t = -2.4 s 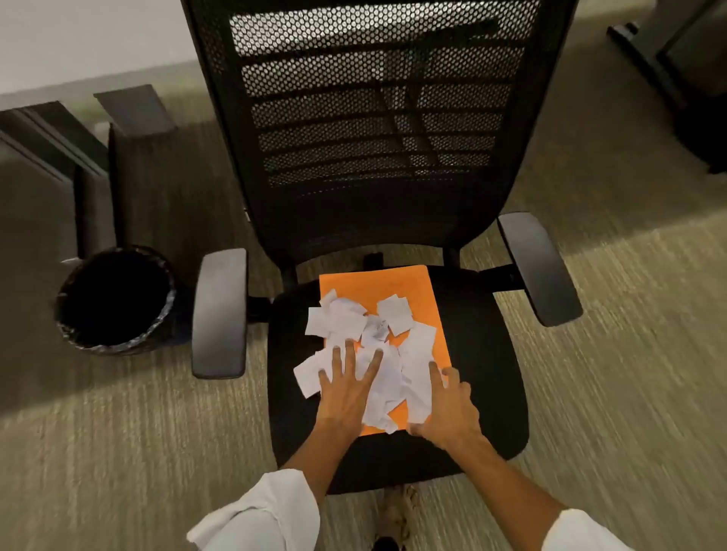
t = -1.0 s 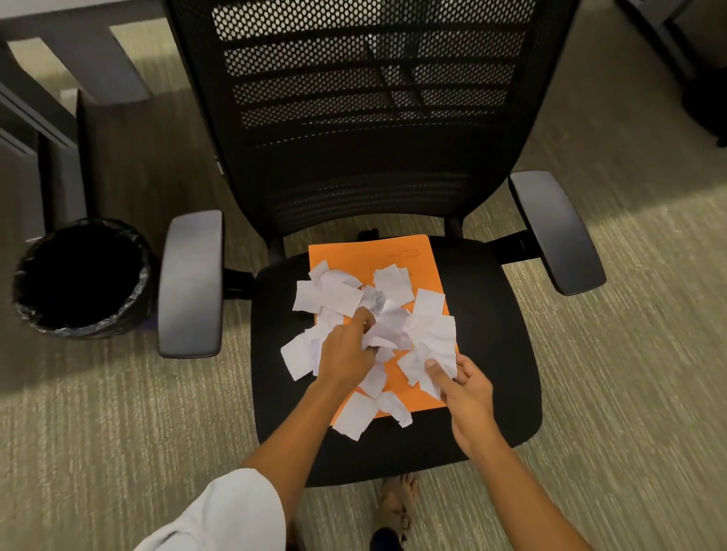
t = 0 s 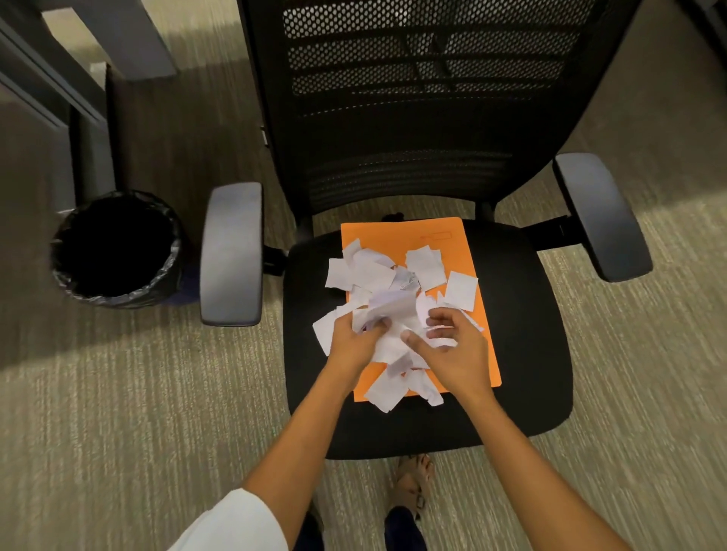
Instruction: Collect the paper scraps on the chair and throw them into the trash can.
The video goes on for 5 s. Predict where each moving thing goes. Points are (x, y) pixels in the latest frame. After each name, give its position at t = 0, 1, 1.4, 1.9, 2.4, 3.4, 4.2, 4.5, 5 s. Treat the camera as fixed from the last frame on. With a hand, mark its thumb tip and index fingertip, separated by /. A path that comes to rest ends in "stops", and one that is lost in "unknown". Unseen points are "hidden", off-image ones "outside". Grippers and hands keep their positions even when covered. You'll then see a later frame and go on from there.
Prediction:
bunch of white paper scraps: (389, 327) (333, 331) (331, 341) (347, 346) (352, 356) (333, 355) (305, 377) (309, 369) (327, 354)
left hand: (389, 316)/(382, 308) (331, 328)/(320, 322) (326, 340)/(315, 334) (334, 349)/(323, 341) (338, 359)/(344, 345) (322, 351)/(309, 344) (287, 372)/(273, 366) (296, 362)/(286, 356) (319, 340)/(307, 337)
right hand: (406, 333)/(428, 314) (421, 382)/(435, 377) (400, 361)/(414, 371) (411, 356)/(432, 358) (337, 367)/(365, 362) (378, 383)/(412, 366) (357, 327)/(361, 330) (353, 323)/(357, 326) (398, 325)/(416, 315)

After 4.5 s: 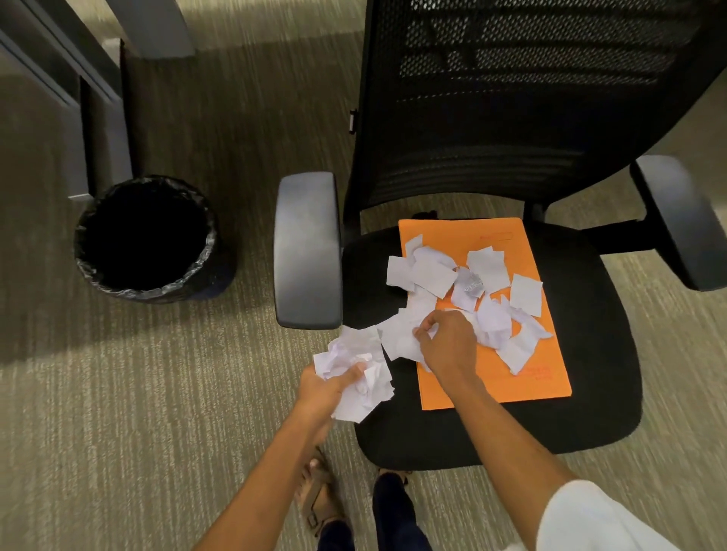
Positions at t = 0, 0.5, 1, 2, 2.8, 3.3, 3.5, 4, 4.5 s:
bunch of white paper scraps: (357, 371) (374, 357) (409, 346) (348, 254) (136, 241) (190, 250) stops
left hand: (366, 367)/(350, 360) (393, 344)/(376, 340) (435, 318)/(436, 324) (366, 244)/(343, 219) (113, 215)/(105, 222) (115, 191)/(149, 200) (149, 162)/(148, 182) (328, 115)/(319, 112) (480, 334)/(479, 306)
right hand: (418, 326)/(421, 329) (476, 330)/(493, 320) (441, 331)/(463, 318) (527, 208)/(491, 224) (435, 224)/(380, 221) (469, 258)/(438, 242) (494, 204)/(458, 200) (581, 276)/(577, 292) (509, 337)/(533, 313)

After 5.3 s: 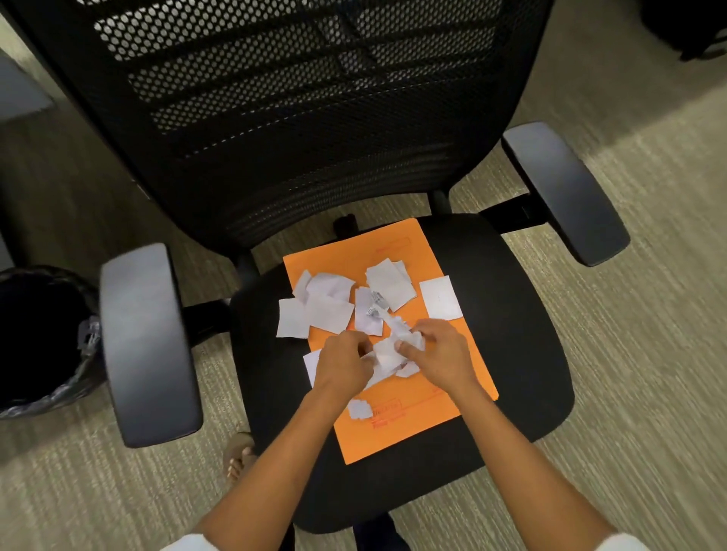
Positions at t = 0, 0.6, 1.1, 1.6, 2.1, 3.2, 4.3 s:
bunch of white paper scraps: (393, 352) (395, 351) (353, 367) (297, 369) (290, 388) (312, 377) (294, 359)
left hand: (363, 358)/(370, 355) (360, 335)/(382, 332) (348, 365)/(349, 348) (289, 362)/(284, 348) (284, 377)/(275, 370) (303, 379)/(301, 374) (283, 362)/(284, 337)
right hand: (399, 342)/(410, 330) (386, 358)/(403, 334) (327, 388)/(358, 345) (408, 372)/(414, 360) (350, 413)/(353, 391) (313, 373)/(333, 348) (295, 363)/(284, 367)

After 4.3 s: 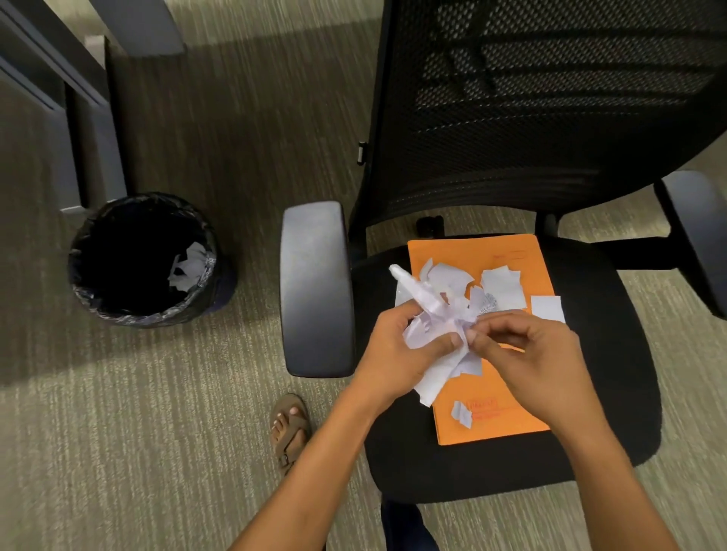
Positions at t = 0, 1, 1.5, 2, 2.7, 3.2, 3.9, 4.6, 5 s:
bunch of white paper scraps: (437, 335) (80, 259) (138, 242) hidden hidden hidden hidden hidden hidden
bunch of white paper scraps: (483, 291) (483, 291) (483, 291) (483, 291) (483, 291) (483, 291) (450, 297) (458, 309) (450, 301)
left hand: (455, 334)/(451, 313) (91, 251)/(78, 241) (65, 223)/(109, 226) (271, 203)/(262, 195) (426, 320)/(394, 288) (412, 304)/(411, 304) (452, 303)/(447, 297) (457, 305)/(458, 281) (452, 295)/(448, 283)
right hand: (469, 338)/(469, 338) (247, 223)/(273, 204) (237, 173)/(245, 182) (383, 275)/(394, 264) (457, 402)/(464, 385) (478, 401)/(478, 391) (545, 346)/(540, 342) (548, 319)/(566, 308) (504, 289)/(521, 262)

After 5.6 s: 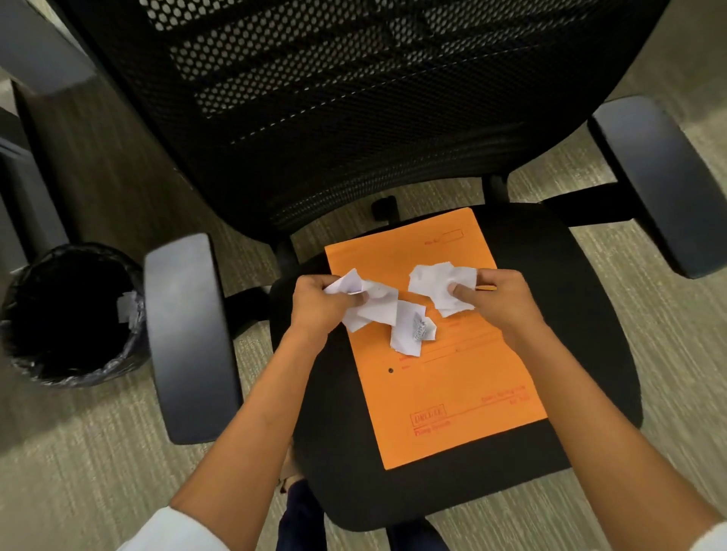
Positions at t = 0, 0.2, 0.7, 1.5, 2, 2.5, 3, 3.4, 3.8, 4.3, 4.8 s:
bunch of white paper scraps: (403, 301) (410, 307) (386, 321) (348, 303) (294, 335) (231, 353) (11, 351) outside outside hidden hidden
left hand: (366, 296)/(355, 288) (371, 293)/(361, 287) (372, 301)/(366, 296) (345, 299)/(345, 288) (290, 344)/(297, 316) (219, 360)/(218, 336) (12, 358)/outside outside outside (36, 309)/(51, 309) (349, 319)/(352, 325)
right hand: (449, 287)/(452, 281) (450, 305)/(454, 300) (411, 329)/(409, 326) (353, 304)/(367, 278) (275, 333)/(285, 303) (200, 366)/(227, 314) outside/(18, 295) outside outside/(36, 286) (110, 248)/(99, 269) (452, 295)/(446, 308)

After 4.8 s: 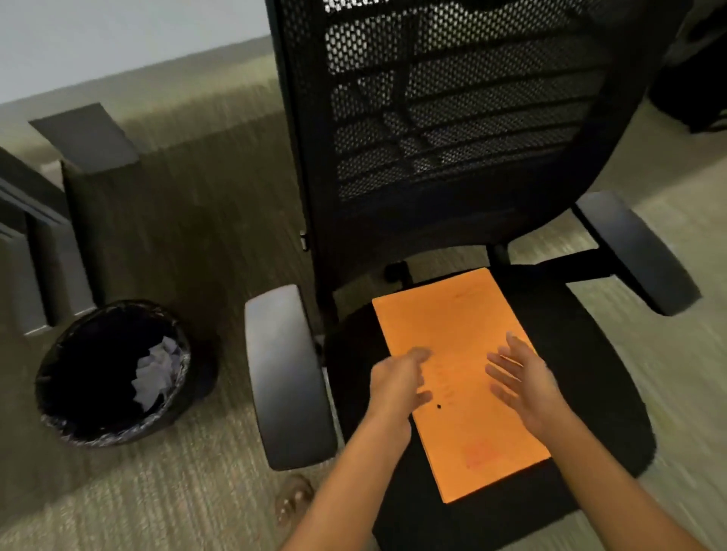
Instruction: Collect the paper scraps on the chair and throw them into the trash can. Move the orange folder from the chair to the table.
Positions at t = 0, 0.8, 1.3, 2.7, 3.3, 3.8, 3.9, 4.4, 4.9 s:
orange folder: (466, 377) (485, 382) (567, 312) outside outside outside outside outside outside
left hand: (427, 353)/(425, 359) (452, 395)/(445, 379) (518, 337)/(503, 307) unknown
right hand: (501, 334)/(491, 347) (556, 394)/(565, 394) outside unknown

